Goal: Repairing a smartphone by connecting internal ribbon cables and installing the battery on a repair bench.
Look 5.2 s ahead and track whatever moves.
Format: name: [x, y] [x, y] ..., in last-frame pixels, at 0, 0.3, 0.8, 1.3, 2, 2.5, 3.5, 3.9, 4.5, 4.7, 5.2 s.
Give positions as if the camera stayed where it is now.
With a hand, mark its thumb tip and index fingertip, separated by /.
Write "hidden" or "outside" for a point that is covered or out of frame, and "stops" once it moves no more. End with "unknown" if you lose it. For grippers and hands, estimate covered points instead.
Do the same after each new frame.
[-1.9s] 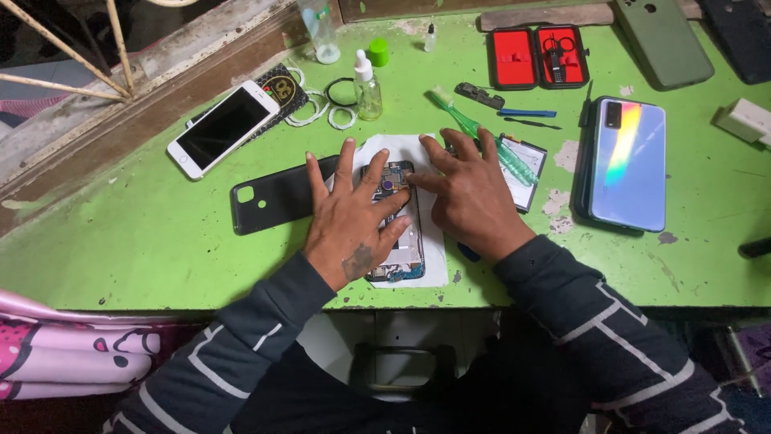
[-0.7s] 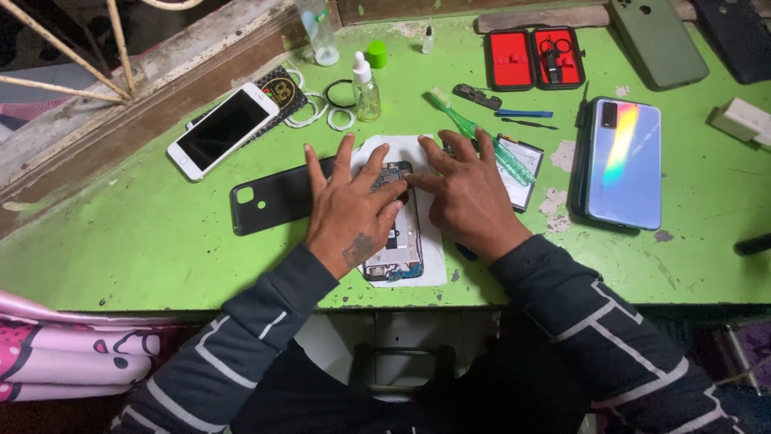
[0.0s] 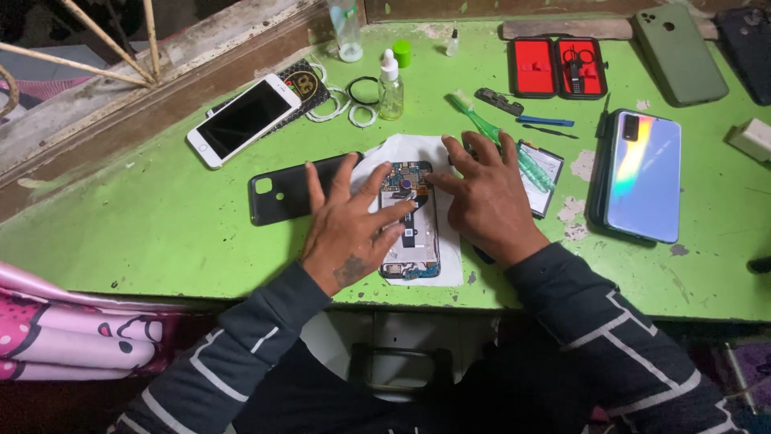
flat phone battery with white label: [537, 178] [537, 178] [537, 178] [537, 178] [537, 178] [537, 178] [537, 178] [527, 179] [529, 176] [529, 175] [552, 155]
left hand: [399, 223]/[408, 210] [404, 226]/[412, 213] [396, 213]/[403, 193] [396, 198]/[406, 185] [390, 189]/[398, 175] [385, 187]/[396, 172] [379, 177]/[386, 172] stops
right hand: [459, 188]/[430, 180] [458, 188]/[428, 179] [462, 187]/[427, 178] [462, 185]/[428, 177] [466, 184]/[432, 180] [463, 182]/[435, 176] [546, 227]/[544, 229] [551, 213]/[547, 222] [527, 218]/[528, 202] [529, 211]/[525, 175] [551, 181]/[537, 167]

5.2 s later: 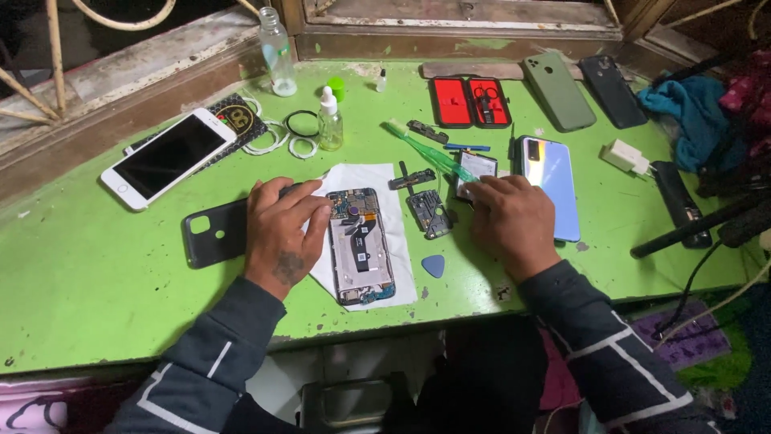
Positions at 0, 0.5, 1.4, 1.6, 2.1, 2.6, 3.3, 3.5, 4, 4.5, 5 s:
black motherboard cover plate: [429, 213] [429, 213] [429, 213] [429, 213] [429, 213] [429, 213] [429, 213] [429, 213] [421, 214] [416, 223] [421, 228]
right hand: [479, 199]/[466, 188] [465, 210]/[454, 211] [448, 192]/[447, 194] [449, 190]/[448, 194] [447, 198]/[447, 196] [454, 194]/[456, 192] [446, 195]/[447, 196] [447, 195]/[449, 199] [426, 200]/[425, 192] [414, 200]/[415, 195] [418, 193]/[416, 189]

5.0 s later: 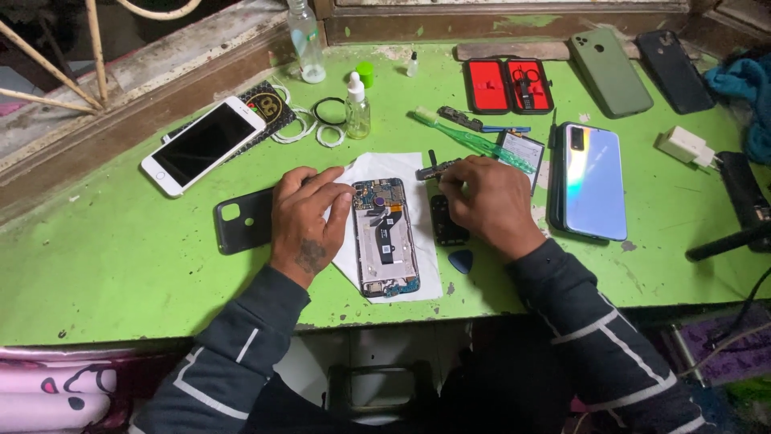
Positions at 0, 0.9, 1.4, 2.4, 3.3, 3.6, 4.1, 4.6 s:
thin black antenna cable: [431, 183] [441, 255] [441, 244] [426, 241] [420, 267] [418, 271] stops
left hand: [346, 194]/[351, 194] [443, 289]/[432, 277] [429, 285]/[424, 285] [404, 285]/[400, 286] [423, 240]/[431, 240] [420, 242]/[428, 245] [420, 246]/[426, 247] [417, 228]/[420, 235]
right hand: [447, 184]/[446, 179] [451, 218]/[447, 228] [452, 212]/[446, 214] [434, 213]/[430, 218] [430, 263]/[428, 271] [428, 265]/[427, 275] [421, 278]/[423, 282] [417, 273]/[423, 279]

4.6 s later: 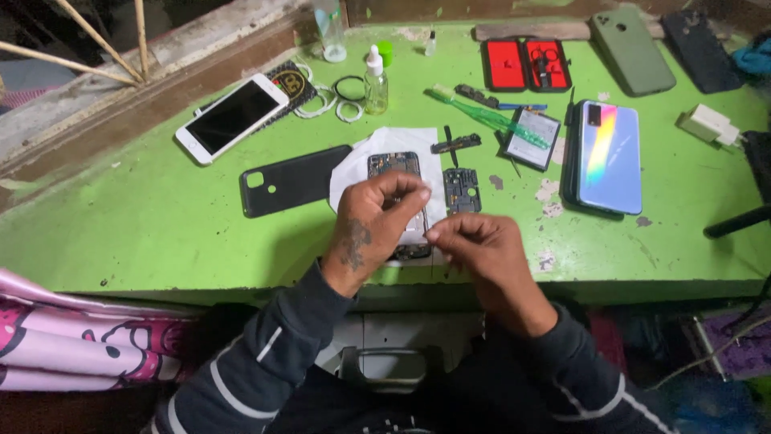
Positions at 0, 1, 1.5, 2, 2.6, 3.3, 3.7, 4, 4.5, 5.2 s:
thin black antenna cable: [428, 235] [482, 195] [482, 195] [481, 197] [477, 197] [456, 207] [450, 209] [458, 208] [462, 201] [465, 220]
left hand: [428, 188]/[431, 196] [412, 258]/[408, 251] [413, 252]/[406, 256] [410, 251]/[405, 255] [413, 272]/[407, 259] [424, 258]/[421, 247] [434, 260]/[433, 254] [437, 273]/[438, 264] [441, 268]/[441, 266] [425, 243]/[422, 248]
right hand: [427, 232]/[433, 239] [482, 198]/[482, 206] [481, 200]/[479, 208] [478, 201]/[477, 210] [473, 203]/[471, 209] [457, 200]/[457, 209] [450, 204]/[450, 210] [456, 202]/[455, 208] [462, 204]/[458, 207] [443, 214]/[437, 202]

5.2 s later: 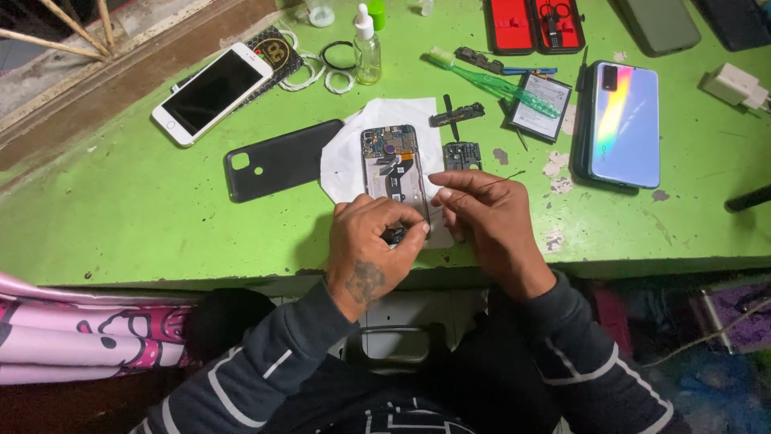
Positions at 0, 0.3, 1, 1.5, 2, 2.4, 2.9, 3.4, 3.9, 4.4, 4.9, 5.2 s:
thin black antenna cable: [465, 199] [464, 203] [468, 175] [468, 179] [473, 183] [473, 182] [464, 193] [464, 195] [476, 186] [441, 204] [426, 202] [424, 200]
left hand: [422, 225]/[419, 230] [419, 217]/[414, 227] [429, 226]/[433, 232] [426, 221]/[429, 225] [430, 224]/[436, 225] [429, 226]/[435, 225] [421, 219]/[433, 221] [421, 214]/[432, 222] [427, 216]/[434, 221] [416, 214]/[419, 218] [411, 207]/[417, 216] [423, 208]/[424, 219]
right hand: [441, 192]/[435, 179] [435, 212]/[429, 196] [438, 199]/[434, 211] [432, 205]/[435, 219] [436, 207]/[439, 221] [435, 206]/[435, 219] [439, 202]/[436, 211] [439, 202]/[434, 209] [437, 200]/[432, 208] [437, 195]/[430, 200] [423, 203]/[421, 195] [426, 200]/[422, 202]

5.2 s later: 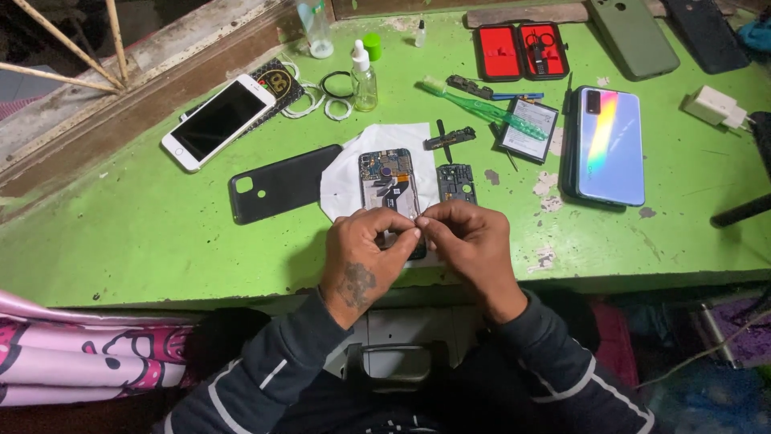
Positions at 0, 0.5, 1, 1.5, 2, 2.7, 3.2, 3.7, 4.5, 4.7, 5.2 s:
thin black antenna cable: [419, 218] [436, 224] [458, 204] [467, 189] [459, 179] [444, 195] [447, 196] [437, 219] [437, 209] [429, 223] [427, 230]
left hand: [418, 226]/[419, 236] [418, 243]/[418, 234] [433, 240]/[430, 236] [437, 242]/[430, 239] [428, 243]/[421, 242] [421, 265]/[412, 261] [418, 253]/[422, 255] [421, 244]/[421, 255] [422, 245]/[424, 252] [414, 246]/[416, 246] [410, 263]/[412, 250]
right hand: [421, 218]/[418, 220] [432, 223]/[432, 230] [437, 224]/[435, 232] [440, 224]/[436, 231] [439, 223]/[438, 229] [427, 236]/[432, 247] [428, 237]/[434, 246] [421, 239]/[425, 246] [428, 222]/[432, 230] [433, 228]/[434, 233] [429, 229]/[432, 233]

